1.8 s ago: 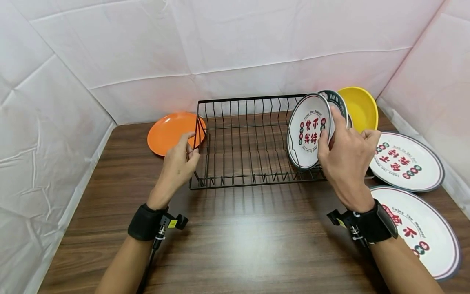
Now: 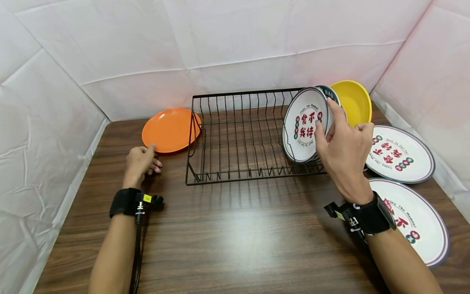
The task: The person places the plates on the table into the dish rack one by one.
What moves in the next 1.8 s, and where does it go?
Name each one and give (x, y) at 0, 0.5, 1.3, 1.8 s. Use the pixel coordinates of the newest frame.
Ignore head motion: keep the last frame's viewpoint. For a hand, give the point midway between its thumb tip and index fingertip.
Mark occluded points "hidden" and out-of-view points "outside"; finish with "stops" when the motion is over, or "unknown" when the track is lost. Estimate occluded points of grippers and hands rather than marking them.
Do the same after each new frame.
orange plate: (171, 130) (172, 130) (143, 121) hidden
left hand: (162, 149) (164, 146) (128, 129) unknown
right hand: (323, 112) (323, 110) (330, 106) unknown

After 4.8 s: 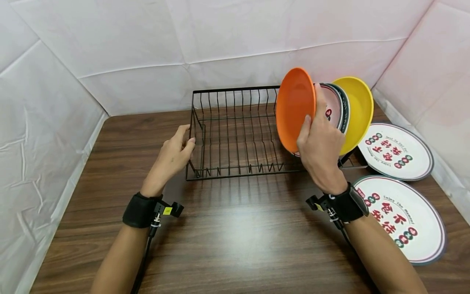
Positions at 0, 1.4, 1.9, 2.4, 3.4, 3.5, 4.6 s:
orange plate: (296, 111) (292, 123) stops
white plate with red characters: (395, 151) (395, 151) (395, 151) (395, 151) (395, 151) (394, 152) (437, 71)
right hand: (311, 102) (308, 102) (397, 83) (425, 128) (417, 151) (417, 155) outside

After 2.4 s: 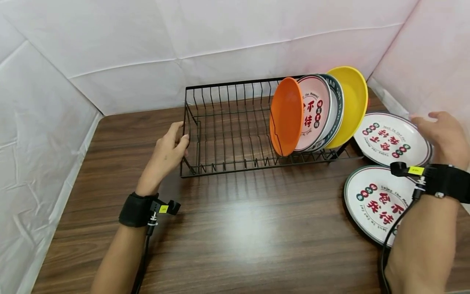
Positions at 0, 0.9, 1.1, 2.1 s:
white plate with red characters: (391, 140) (389, 141) (387, 141) (429, 58)
right hand: (418, 117) (410, 140) (410, 144) outside

